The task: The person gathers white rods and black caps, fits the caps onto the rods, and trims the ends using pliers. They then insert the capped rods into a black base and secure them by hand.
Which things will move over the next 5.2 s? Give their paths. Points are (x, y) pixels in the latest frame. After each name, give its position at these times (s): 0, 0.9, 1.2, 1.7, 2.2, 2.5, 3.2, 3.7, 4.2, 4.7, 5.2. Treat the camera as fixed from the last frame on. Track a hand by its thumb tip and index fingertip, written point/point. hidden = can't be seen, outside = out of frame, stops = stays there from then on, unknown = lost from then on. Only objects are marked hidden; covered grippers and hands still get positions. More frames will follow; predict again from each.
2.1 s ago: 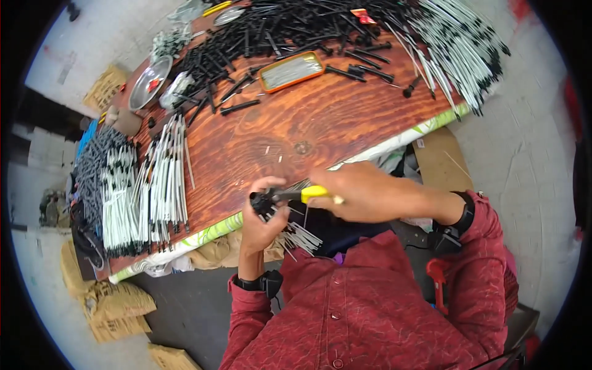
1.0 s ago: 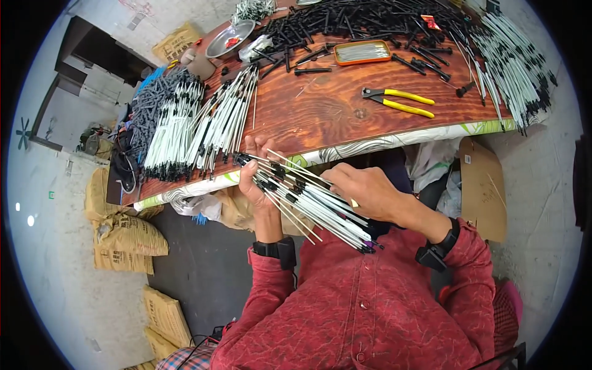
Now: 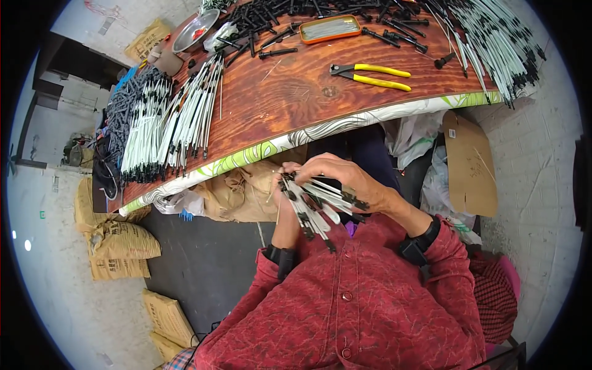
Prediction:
bundle of white rods with black caps: (313, 202) (319, 176) (316, 178) (311, 178) (320, 181) (321, 183) (319, 183) (312, 179) (315, 182) (312, 181) (311, 180)
left hand: (286, 175)/(288, 174) (289, 180)/(286, 151) (302, 185)/(308, 162) (307, 170)/(299, 175) (314, 183)/(311, 177) (317, 188)/(314, 176) (316, 188)/(312, 181) (307, 165)/(308, 169) (320, 190)/(314, 176) (315, 192)/(317, 176) (308, 189)/(311, 177)
right hand: (321, 200)/(301, 176) (328, 180)/(322, 173) (330, 183)/(322, 175) (325, 186)/(320, 174) (325, 182)/(324, 171) (326, 187)/(325, 176) (324, 184)/(325, 173) (315, 183)/(320, 171) (319, 186)/(322, 171) (350, 180)/(315, 150) (328, 174)/(317, 163)

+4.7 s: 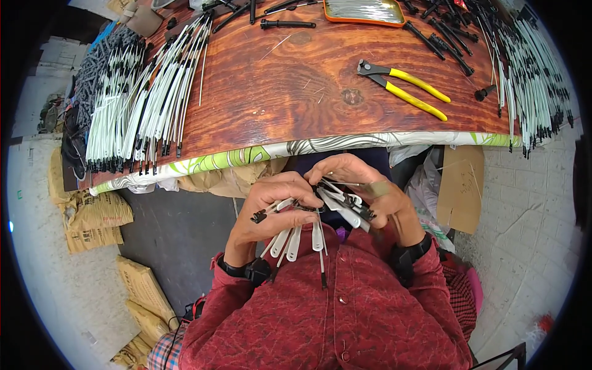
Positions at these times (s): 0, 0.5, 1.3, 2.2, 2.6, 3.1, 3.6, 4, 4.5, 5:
bundle of white rods with black caps: (313, 212) (310, 207) (310, 207) (305, 200) stops
left hand: (313, 221)/(319, 203) (306, 220)/(311, 204) (308, 225)/(312, 203) (309, 198)/(308, 202) (308, 197)/(308, 199) (304, 198)/(304, 199) (307, 199)/(307, 199) (305, 197)/(306, 196) (303, 196)/(301, 198) (303, 197)/(301, 200)
right hand: (361, 226)/(322, 174) (332, 203)/(319, 184) (319, 198)/(313, 184) (307, 188)/(312, 179) (307, 188)/(312, 178) (305, 189)/(310, 178) (304, 189)/(310, 179) (306, 187)/(310, 178) (310, 204)/(309, 182) (313, 215)/(308, 182)

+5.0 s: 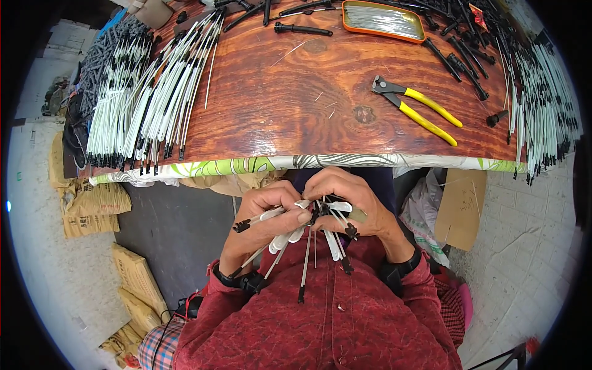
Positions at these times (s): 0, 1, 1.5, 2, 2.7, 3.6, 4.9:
bundle of white rods with black caps: (307, 221) (307, 224) (307, 222) (310, 224) (315, 218) (316, 229) (312, 239)
left hand: (306, 214)/(303, 216) (304, 217)/(300, 209) (306, 227)/(308, 204) (310, 229)/(304, 210) (318, 225)/(317, 208) (309, 242)/(315, 225) (303, 245)/(310, 232)
right hand: (314, 232)/(311, 198) (312, 231)/(313, 201) (316, 226)/(320, 205) (324, 226)/(320, 208) (321, 214)/(326, 202) (384, 216)/(343, 171) (334, 226)/(312, 211)

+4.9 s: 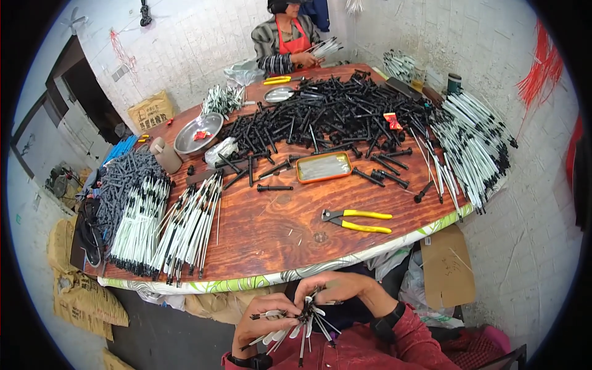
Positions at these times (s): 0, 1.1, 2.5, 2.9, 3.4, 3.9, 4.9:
bundle of white rods with black caps: (302, 317) (300, 312) (303, 309) (301, 304) (303, 309) (303, 313) (310, 308)
left hand: (296, 322)/(300, 313) (298, 322)/(301, 308) (304, 315)/(302, 306) (302, 307)/(299, 299) (301, 311)/(299, 303) (299, 310)/(298, 307) (313, 310)/(306, 304)
right hand: (314, 303)/(300, 302) (309, 309)/(303, 301) (304, 302)/(305, 300) (304, 293)/(300, 289) (314, 313)/(307, 298) (311, 318)/(309, 302) (314, 309)/(316, 298)

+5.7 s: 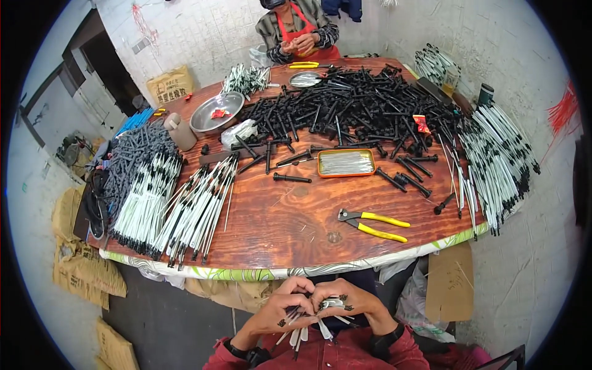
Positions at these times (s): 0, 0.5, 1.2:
left hand: (314, 324)/(313, 313) (282, 215)/(288, 202) (302, 146)/(301, 137)

